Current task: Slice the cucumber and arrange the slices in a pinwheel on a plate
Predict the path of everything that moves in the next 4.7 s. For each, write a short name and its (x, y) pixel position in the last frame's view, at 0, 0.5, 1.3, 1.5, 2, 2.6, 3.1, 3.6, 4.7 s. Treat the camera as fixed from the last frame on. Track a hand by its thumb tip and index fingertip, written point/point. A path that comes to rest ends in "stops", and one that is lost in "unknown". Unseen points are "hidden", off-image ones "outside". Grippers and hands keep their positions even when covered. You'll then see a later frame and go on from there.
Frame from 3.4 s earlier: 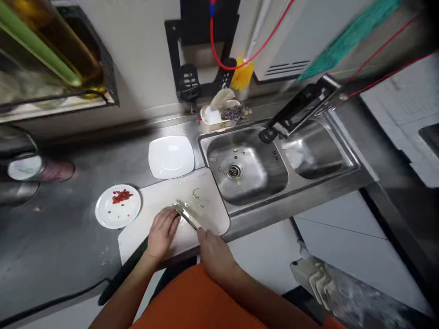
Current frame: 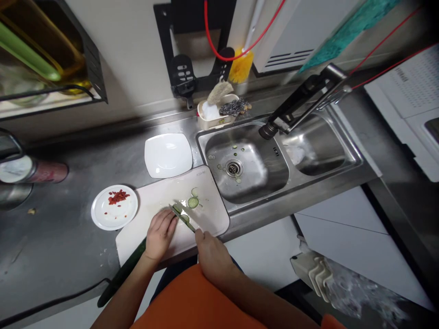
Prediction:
kitchen knife: (189, 220) (186, 218) (181, 212) (184, 211) (188, 214) (188, 219) (186, 217) (182, 214) (186, 220)
right hand: (206, 242)/(200, 241) (203, 236)/(196, 237) (196, 227)/(190, 226) (200, 230)/(194, 224) (206, 234)/(199, 230) (205, 241)/(199, 241) (202, 237)/(197, 238) (196, 230)/(192, 231) (203, 241)/(197, 241)

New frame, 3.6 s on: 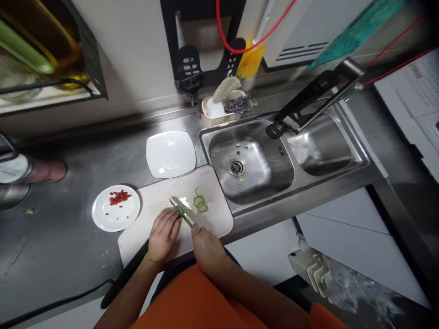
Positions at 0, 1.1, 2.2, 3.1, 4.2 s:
right hand: (201, 232)/(196, 233) (208, 244)/(201, 243) (207, 244)/(202, 243) (199, 233)/(194, 234) (207, 241)/(200, 237)

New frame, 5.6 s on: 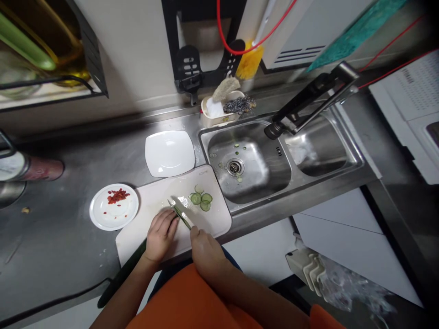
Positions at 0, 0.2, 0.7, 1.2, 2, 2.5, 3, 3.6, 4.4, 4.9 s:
kitchen knife: (185, 217) (183, 215) (181, 211) (192, 208) (187, 222) (185, 220) (182, 217) (180, 211) (188, 222) (186, 222)
right hand: (200, 236)/(195, 236) (198, 234)/(193, 233) (194, 227)/(189, 227) (206, 228)/(200, 225) (205, 245)/(198, 241) (202, 241)/(196, 238) (197, 234)/(192, 231) (194, 227)/(188, 226) (204, 243)/(198, 242) (203, 243)/(197, 241)

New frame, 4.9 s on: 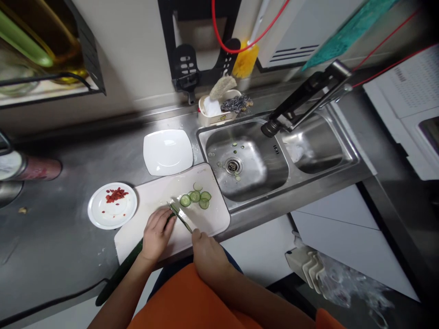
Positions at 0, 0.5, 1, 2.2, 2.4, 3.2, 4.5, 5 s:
kitchen knife: (185, 219) (184, 217) (181, 214) (185, 211) (189, 212) (199, 206) (228, 208) (220, 213)
long green cucumber: (133, 256) (133, 256) (133, 256) (134, 255) (128, 259) (75, 284) stops
left hand: (173, 218)/(174, 211) (173, 218)/(174, 211) (173, 218)/(174, 210) (170, 222)/(170, 206) (162, 228)/(164, 210) (116, 243)/(112, 230) (190, 202)/(186, 196) (187, 208)/(187, 206)
right hand: (202, 240)/(196, 239) (200, 239)/(194, 239) (195, 231)/(191, 231) (202, 229)/(194, 225) (209, 228)/(201, 225) (209, 217)/(208, 208) (246, 222)/(238, 216) (235, 225)/(227, 221)

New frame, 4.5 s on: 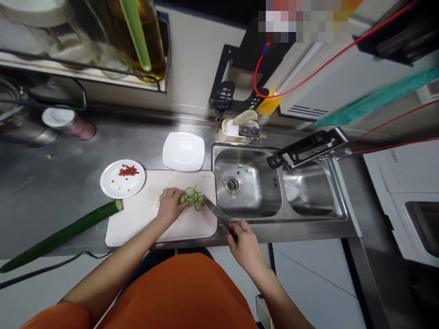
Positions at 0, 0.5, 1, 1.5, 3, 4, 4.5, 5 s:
kitchen knife: (219, 216) (212, 217) (182, 219) (179, 214) (171, 216) (186, 222) (188, 222) (192, 222)
cucumber slice: (183, 198) (184, 197) (160, 201) (161, 200) (162, 201) (162, 201) (148, 197) (147, 197)
left hand: (188, 200)/(185, 194) (184, 203)/(184, 202) (158, 201)/(157, 205) (160, 205)/(158, 199) (159, 204)/(159, 199) (160, 202)/(159, 201) (145, 197)/(147, 194) (179, 200)/(181, 195)
right hand: (232, 233)/(227, 225) (221, 231)/(216, 226) (194, 231)/(190, 233) (190, 228)/(186, 225) (184, 232)/(178, 229) (203, 241)/(195, 237) (205, 239)/(198, 237) (210, 242)/(202, 238)

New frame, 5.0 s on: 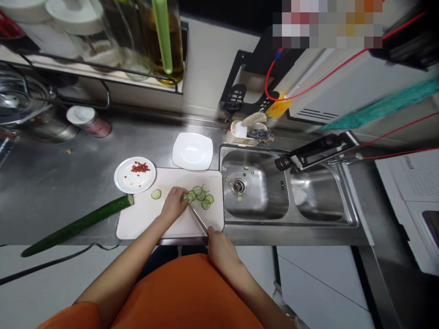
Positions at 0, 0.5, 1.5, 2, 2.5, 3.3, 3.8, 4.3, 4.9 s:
kitchen knife: (200, 220) (198, 220) (187, 213) (186, 213) (194, 221) (199, 223) stops
cucumber slice: (189, 196) (178, 199) (178, 197) (178, 197) (176, 198) (156, 195) stops
left hand: (187, 198)/(189, 193) (173, 197)/(176, 196) (174, 202)/(176, 196) (174, 201)/(175, 196) (171, 199)/(171, 200) (189, 198)/(188, 191) (186, 195)/(187, 193) (188, 197)/(191, 191) (184, 196)/(184, 196)
right hand: (218, 240)/(209, 236) (214, 237)/(206, 234) (200, 227)/(194, 225) (200, 229)/(193, 224) (212, 241)/(203, 236) (216, 243)/(208, 239) (215, 242)/(208, 239) stops

